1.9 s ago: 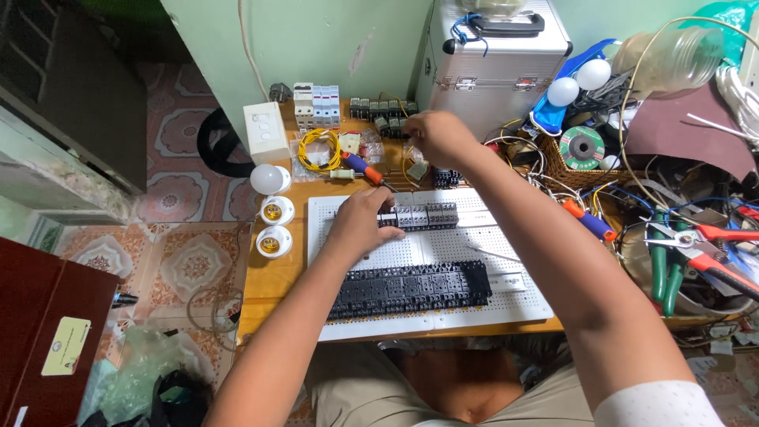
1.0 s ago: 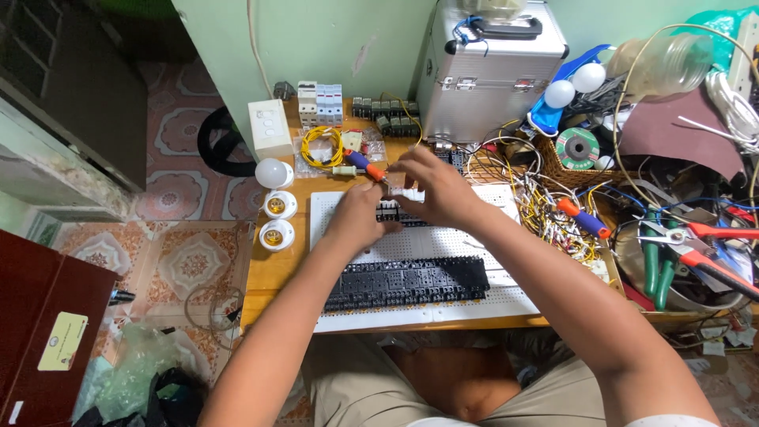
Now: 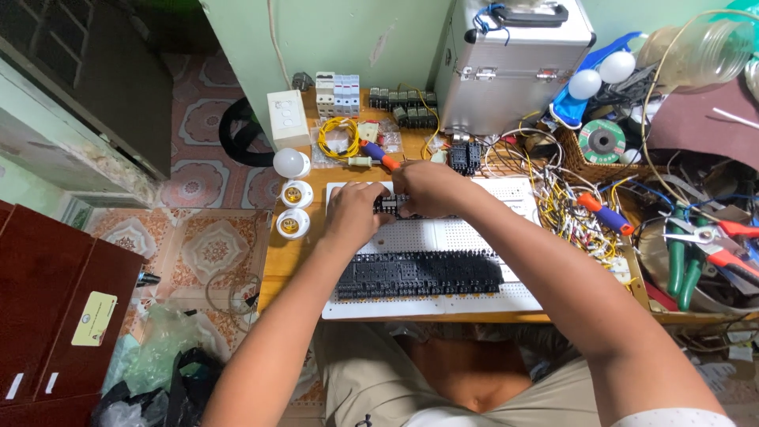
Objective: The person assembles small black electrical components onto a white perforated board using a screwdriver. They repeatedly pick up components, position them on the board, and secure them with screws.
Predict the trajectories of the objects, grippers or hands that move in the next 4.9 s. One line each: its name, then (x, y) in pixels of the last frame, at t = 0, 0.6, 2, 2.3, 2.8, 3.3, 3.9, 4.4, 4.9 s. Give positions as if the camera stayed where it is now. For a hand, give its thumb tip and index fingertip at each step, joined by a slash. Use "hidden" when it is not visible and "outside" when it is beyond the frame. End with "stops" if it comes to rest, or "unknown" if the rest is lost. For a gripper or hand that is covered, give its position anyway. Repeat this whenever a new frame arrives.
small clear plug-in relay: hidden (392, 142) (392, 189) (390, 199) stops
small clear plug-in relay: hidden hidden hidden hidden hidden hidden hidden (385, 124) (388, 148)
right hand: (401, 212)/(400, 199) (402, 143)/(403, 132) (398, 204)/(395, 177) (389, 211)/(391, 188) (390, 209)/(391, 189) (387, 208)/(390, 196) (393, 136)/(389, 129) (393, 128)/(385, 120) (386, 168)/(382, 138)

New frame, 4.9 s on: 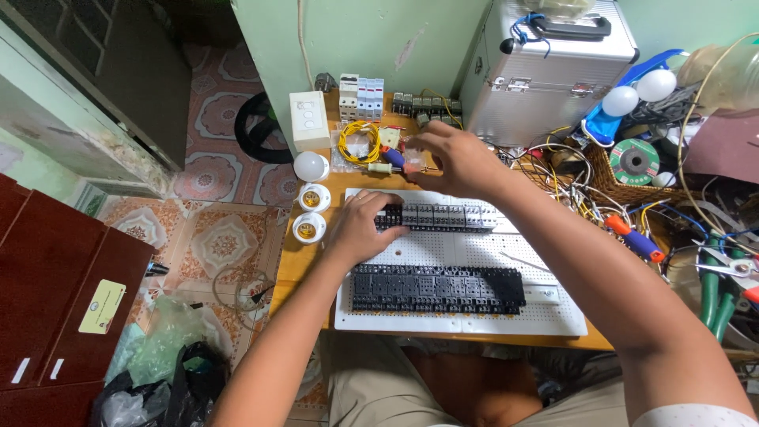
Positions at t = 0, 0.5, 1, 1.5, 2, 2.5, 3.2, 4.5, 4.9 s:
small clear plug-in relay: (414, 158) (400, 195) (399, 207) (393, 205) (393, 203) (394, 210) stops
left hand: (412, 229)/(402, 201) (409, 231)/(394, 192) (407, 226)/(397, 198) (409, 230)/(382, 175) (404, 231)/(380, 173) (399, 227)/(384, 177) (398, 226)/(388, 180) (404, 228)/(387, 183) (406, 228)/(390, 186)
right hand: (410, 179)/(408, 147) (399, 201)/(405, 187) (409, 213)/(405, 205) (403, 218)/(387, 204) (395, 217)/(396, 195) (399, 223)/(397, 202) (396, 222)/(398, 202) (393, 217)/(400, 205) (421, 159)/(417, 145)

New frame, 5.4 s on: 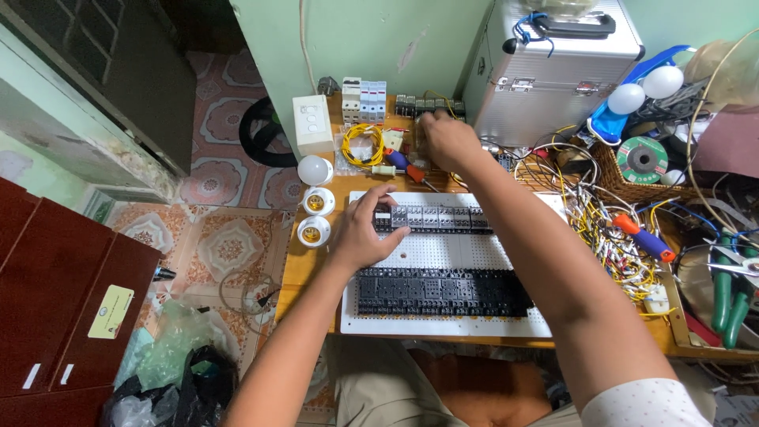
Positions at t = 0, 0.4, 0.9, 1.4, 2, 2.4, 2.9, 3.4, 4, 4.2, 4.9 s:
thin metal screwdriver: hidden hidden hidden hidden hidden hidden hidden (535, 265) (538, 240) (554, 235) (520, 221)
small clear plug-in relay: (420, 136) (423, 148) (379, 211) (377, 210) (380, 213) (379, 211) (390, 216) stops
left hand: (407, 232)/(394, 189) (407, 232)/(394, 190) (403, 231)/(378, 172) (399, 232)/(380, 176) (402, 232)/(382, 180) (403, 228)/(376, 175) (403, 231)/(394, 201) (409, 224)/(401, 205) (457, 217)/(445, 199) (496, 240)/(498, 214) (490, 236)/(499, 216)
right hand: (426, 146)/(429, 131) (421, 163)/(429, 136) (378, 221)/(381, 202) (379, 228)/(381, 208) (383, 228)/(386, 209) (376, 229)/(385, 211) (450, 222)/(449, 187) (562, 276)/(554, 267) (565, 262)/(555, 250) (575, 248)/(568, 237) (523, 219)/(519, 221)

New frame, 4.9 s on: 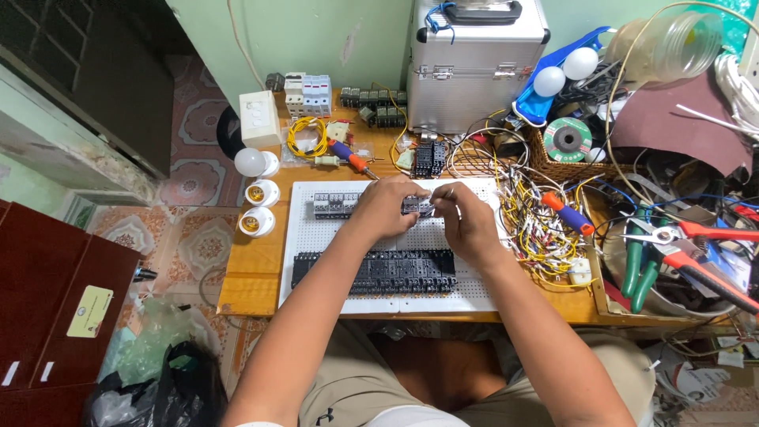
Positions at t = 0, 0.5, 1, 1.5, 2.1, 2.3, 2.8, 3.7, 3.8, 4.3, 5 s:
thin metal screwdriver: (436, 199) (424, 197) (425, 188) (425, 207) (475, 209) (469, 212) (467, 209) (421, 209) (420, 216) (419, 230) (411, 196)
relay with black socket base: (425, 205) (421, 204) (418, 203) (415, 202) (425, 192) (423, 189) (379, 127) (390, 130) stops
left hand: (416, 216)/(425, 197) (417, 217)/(425, 198) (417, 215)/(424, 195) (405, 193)/(426, 189) (430, 203)/(426, 173) (423, 193)/(424, 177) (378, 138)/(381, 120) (391, 272)/(386, 242) (384, 283)/(377, 261) (376, 281)/(372, 270) (402, 215)/(400, 207)
right hand: (438, 197)/(436, 200) (423, 195)/(426, 200) (428, 177)/(430, 187) (428, 200)/(423, 208) (504, 159)/(484, 169) (490, 159)/(473, 172) (478, 162)/(461, 172) (417, 214)/(418, 208) (418, 220)/(419, 212) (427, 229)/(418, 224) (411, 181)/(412, 185)

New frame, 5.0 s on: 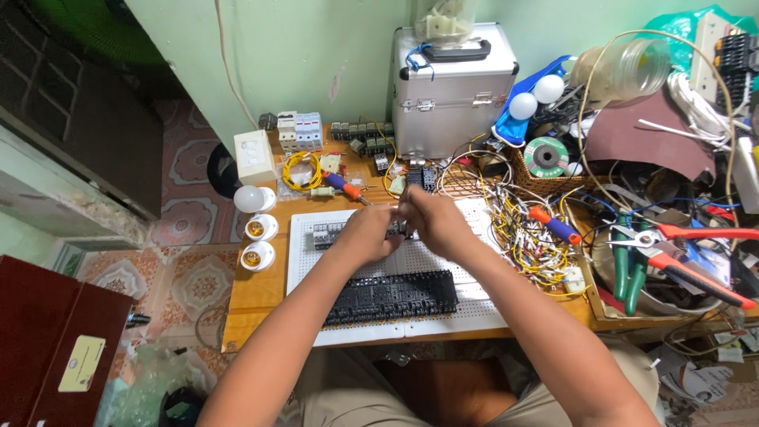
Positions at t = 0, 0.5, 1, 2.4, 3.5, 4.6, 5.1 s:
thin metal screwdriver: (404, 222) (446, 218) (491, 262) (391, 245) (395, 228) (482, 262) (479, 261)
relay with black socket base: (401, 227) (402, 212) (360, 161) (374, 162) stops
relay with black socket base: (391, 227) (391, 227) (391, 227) (391, 227) (385, 228) (372, 158) (364, 162)
left hand: (397, 240)/(394, 233) (404, 220)/(405, 206) (359, 170)/(361, 152) (384, 236)/(387, 216) (384, 239)/(387, 217) (376, 171)/(378, 144) (365, 173)/(366, 151)
right hand: (403, 207)/(404, 211) (469, 203)/(453, 205) (518, 253)/(506, 258) (401, 256)/(394, 256) (394, 213)/(394, 220) (500, 257)/(483, 260) (493, 258)/(485, 259)

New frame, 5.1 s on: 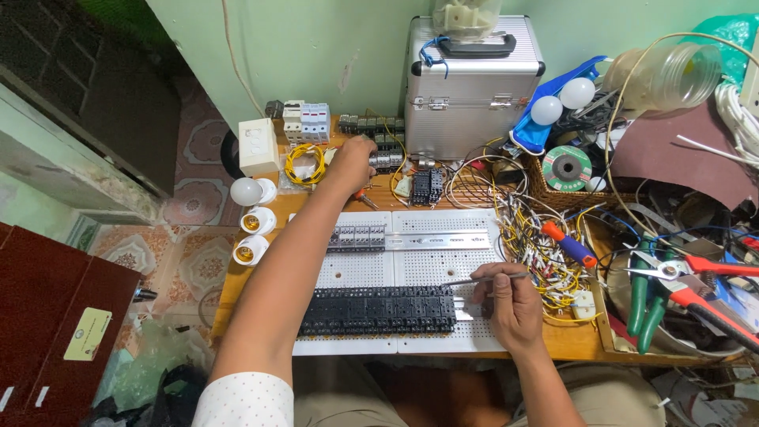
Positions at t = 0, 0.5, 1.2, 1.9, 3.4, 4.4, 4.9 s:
thin metal screwdriver: (483, 280) (466, 276) (375, 254) (383, 243) (453, 276) (470, 280) (375, 263)
relay with black socket base: (377, 237) (377, 237) (377, 237) (373, 239) (364, 207) (356, 162) (352, 166)
left hand: (372, 172)/(375, 148) (374, 225)/(376, 204) (376, 245)/(377, 224) (370, 244)/(378, 225) (367, 217)/(368, 195) (358, 170)/(360, 138) (357, 240)/(361, 223)
right hand: (498, 278)/(490, 278) (491, 273)/(473, 272) (379, 261)/(376, 262) (383, 237)/(382, 241) (486, 273)/(465, 272) (488, 280)/(475, 277) (393, 271)/(382, 267)

